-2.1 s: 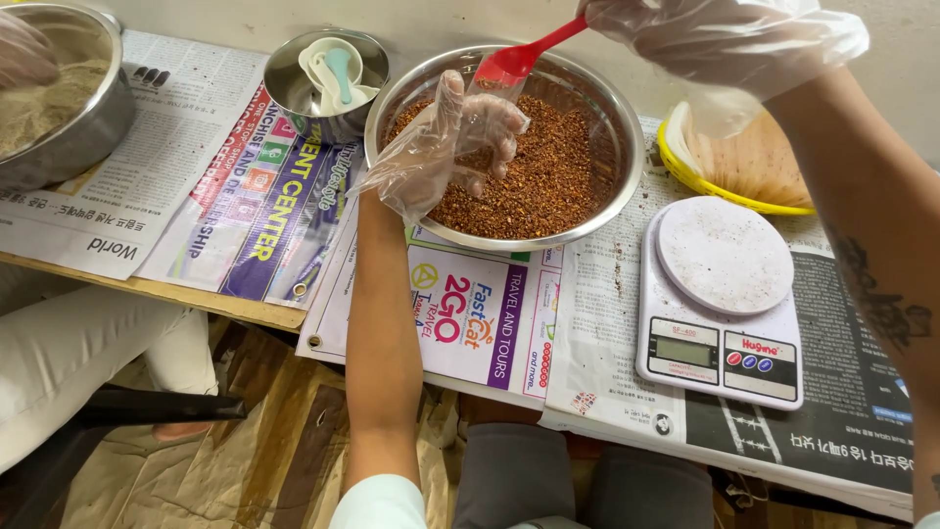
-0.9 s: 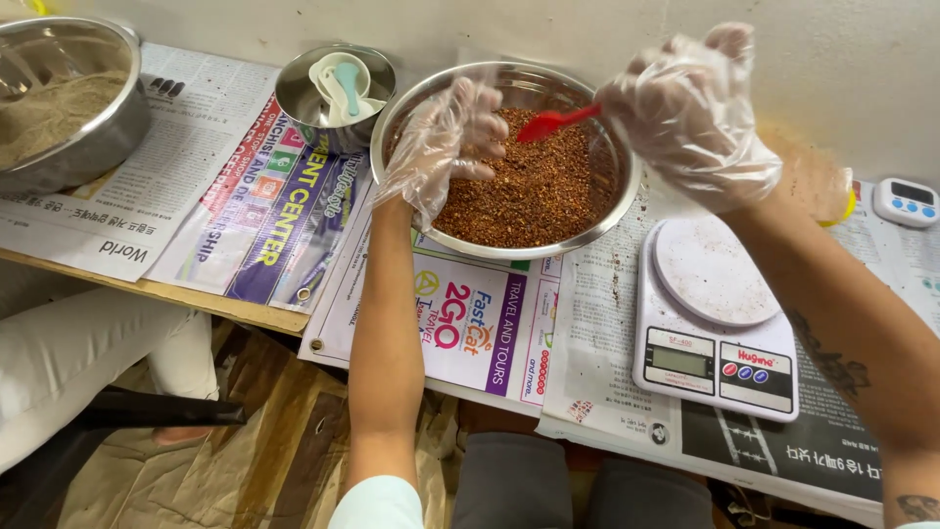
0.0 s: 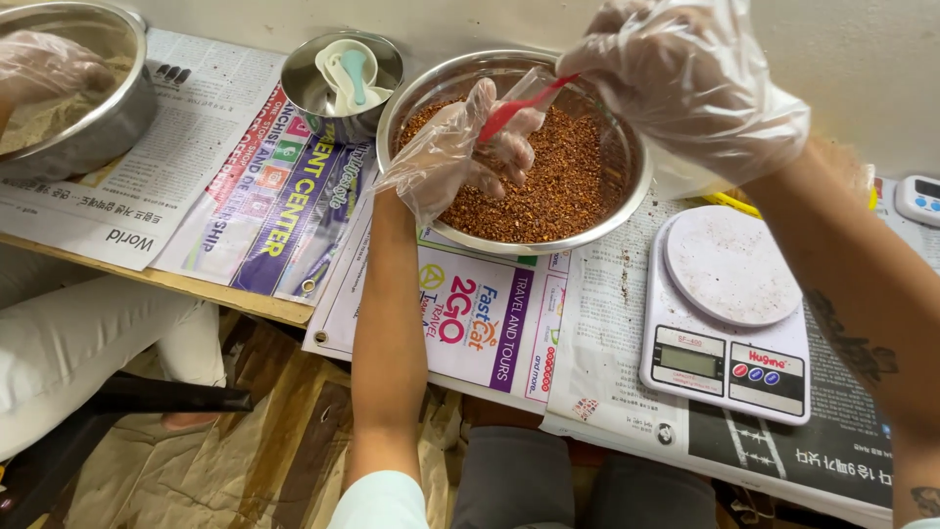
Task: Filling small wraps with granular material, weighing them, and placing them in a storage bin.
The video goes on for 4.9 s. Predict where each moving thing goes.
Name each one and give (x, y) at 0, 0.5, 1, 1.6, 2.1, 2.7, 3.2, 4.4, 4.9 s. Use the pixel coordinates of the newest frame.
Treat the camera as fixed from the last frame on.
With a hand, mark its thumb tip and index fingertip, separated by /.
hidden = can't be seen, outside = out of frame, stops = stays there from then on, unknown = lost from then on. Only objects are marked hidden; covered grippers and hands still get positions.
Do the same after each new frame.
red plastic spoon: (530, 100) (537, 109) (534, 44) (572, 148) stops
small clear plastic pouch: (507, 121) (509, 130) (488, 111) (438, 43) (671, 145) (756, 191) (750, 229) stops
left hand: (485, 86)/(542, 129) (474, 84)/(550, 122) (502, 102)/(539, 101) (445, 53)/(505, 27) (670, 131)/(703, 88) (761, 220)/(755, 193) (741, 245)/(751, 234) (762, 242)/(750, 226) (733, 231)/(725, 206)
right hand: (583, 69)/(568, 73) (598, 66)/(556, 82) (595, 23)/(598, 31) (602, 104)/(594, 87) (702, 164)/(692, 163) (760, 208)/(781, 176) (750, 246)/(756, 227) (794, 227)/(802, 202) (771, 235)/(774, 219)

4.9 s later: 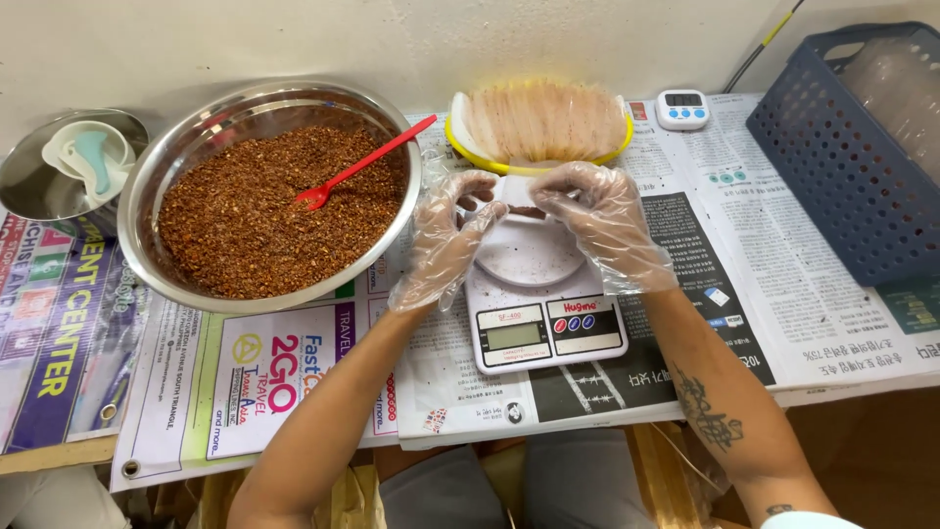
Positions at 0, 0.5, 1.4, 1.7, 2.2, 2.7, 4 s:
left hand: (506, 202)/(494, 180) (518, 215)/(506, 192) (507, 206)/(506, 200) (508, 207)/(507, 200) (500, 205)/(501, 196) (525, 206)/(525, 199) (501, 106)/(490, 78)
right hand: (528, 198)/(527, 182) (531, 197)/(526, 189) (582, 372)/(563, 330) (572, 346)/(581, 342) (543, 194)/(542, 175) (536, 208)/(541, 202) (490, 263)/(514, 223)

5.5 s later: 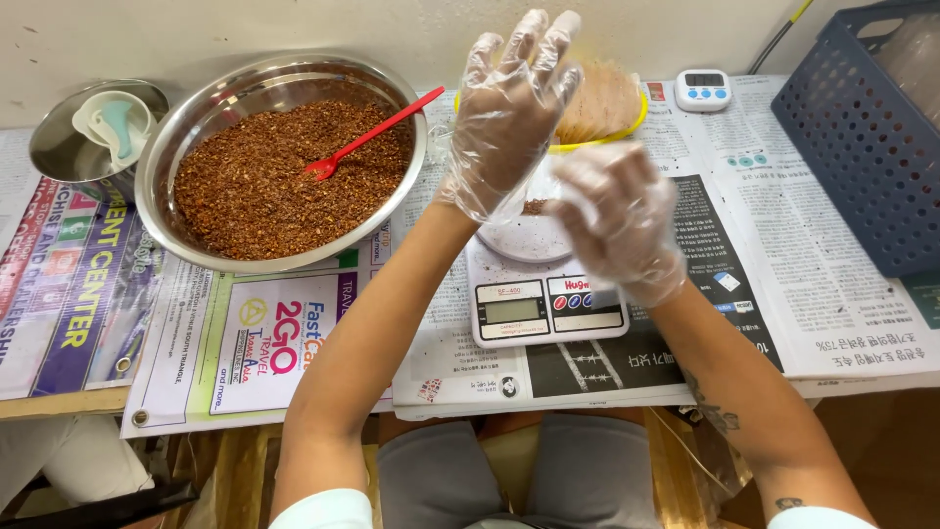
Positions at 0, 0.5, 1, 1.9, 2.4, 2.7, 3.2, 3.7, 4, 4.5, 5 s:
small clear plastic pouch: (535, 204) hidden hidden (520, 172) (537, 153) (529, 173) (519, 163) (516, 157) (514, 154) (514, 151) (522, 156)
left hand: (558, 73)/(572, 57) (626, 231)/(637, 174) (576, 173)/(563, 173) (525, 170)/(513, 163) (499, 157)/(495, 155) (529, 195)/(519, 174) (524, 181)/(516, 177) (518, 169)/(516, 164) (531, 174)/(522, 167) (521, 168)/(529, 159) (527, 169)/(520, 170)
right hand: (552, 190)/(552, 166) (617, 126)/(616, 59) (653, 111)/(654, 93) (531, 172)/(537, 170) (554, 155)/(554, 148) (542, 173)/(538, 161) (521, 173)/(521, 171) (523, 177)/(531, 175) (527, 169)/(529, 174) (526, 170)/(523, 166) (528, 178)/(529, 165)

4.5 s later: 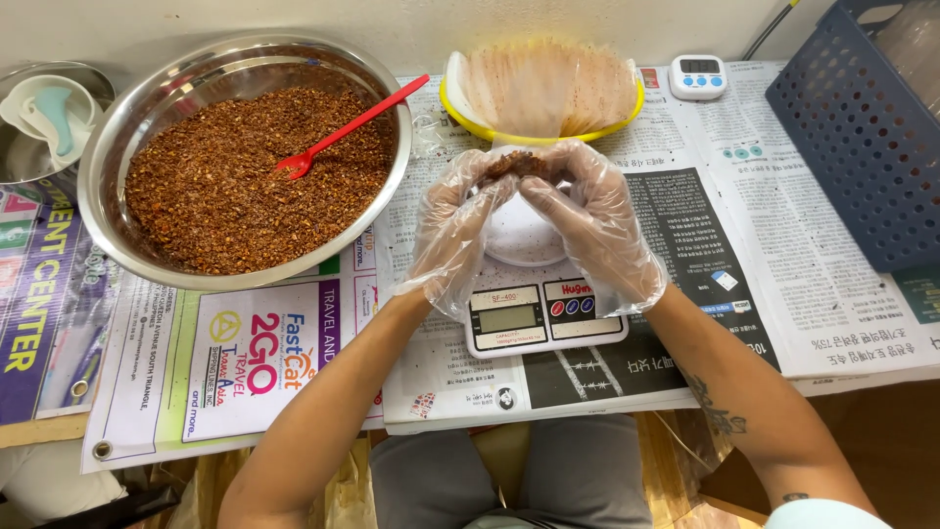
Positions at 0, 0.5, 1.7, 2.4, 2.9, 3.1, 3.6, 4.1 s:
small clear plastic pouch: (515, 160) (522, 165) (521, 189) (524, 183) (522, 190) (554, 199) outside outside
left hand: (518, 172)/(525, 161) (525, 174)/(515, 173) (515, 203)/(515, 192) (517, 186)/(515, 191) (516, 198)/(512, 194) (538, 212)/(519, 210) (809, 145)/(840, 85) outside
right hand: (523, 175)/(519, 169) (525, 182)/(526, 167) (525, 191)/(522, 176) (514, 198)/(516, 181) (515, 197)/(519, 195) (558, 202)/(559, 200) outside outside

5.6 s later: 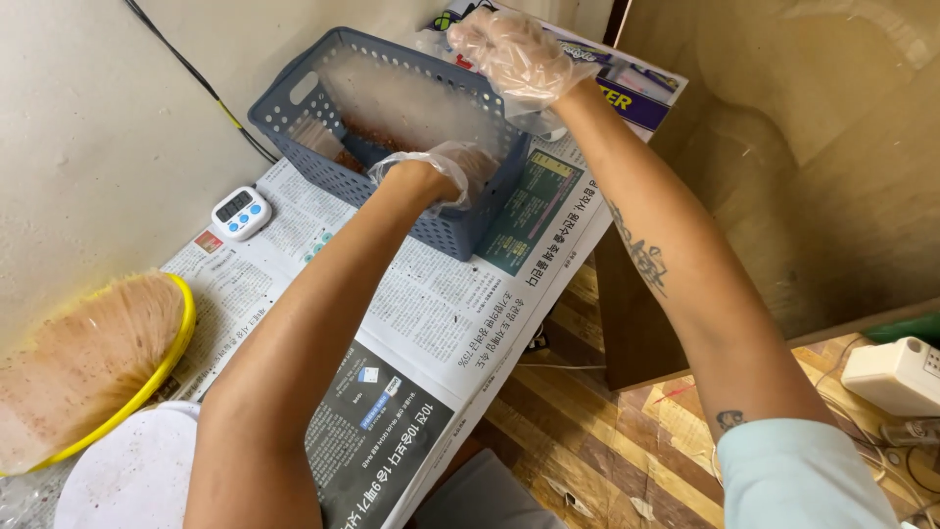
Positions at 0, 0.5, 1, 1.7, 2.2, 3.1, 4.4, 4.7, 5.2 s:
left hand: (411, 193)/(437, 152) (411, 200)/(408, 160) (413, 178)/(393, 163) (301, 81)/(316, 79) (38, 383)/(35, 382) (128, 387)/(137, 376) (74, 411)/(55, 406) (79, 405)/(70, 405) (68, 409)/(68, 410)

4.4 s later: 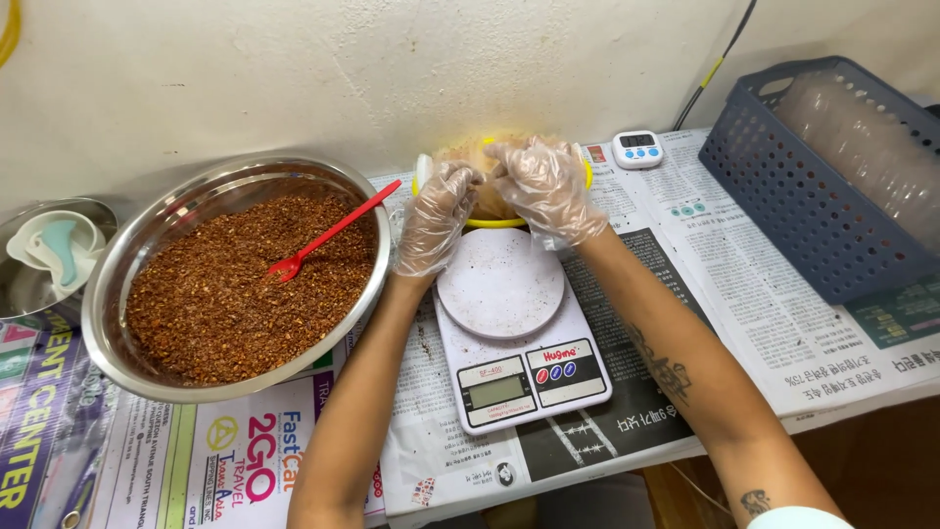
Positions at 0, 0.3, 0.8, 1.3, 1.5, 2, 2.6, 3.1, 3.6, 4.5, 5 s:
small clear plastic pouch: hidden hidden hidden (502, 176) (519, 165) (543, 201) (485, 260) (493, 269) (496, 283) (482, 276) (478, 281)
left hand: (476, 195)/(483, 183) (485, 193)/(489, 188) (482, 190)/(485, 190) (487, 197)/(491, 158) (486, 201)/(499, 178) (479, 162)/(461, 128) (479, 258)/(483, 255) (484, 278)/(487, 279) (484, 291)/(485, 297) (474, 275)/(489, 307) (471, 268)/(488, 301)
right hand: (500, 181)/(490, 169) (497, 181)/(487, 176) (493, 182)/(506, 180) (504, 182)/(509, 150) (513, 157)/(518, 147) (558, 186)/(557, 194) (493, 264)/(476, 232) (498, 251)/(493, 255) (488, 272)/(503, 286) (482, 272)/(486, 245) (480, 274)/(480, 245)

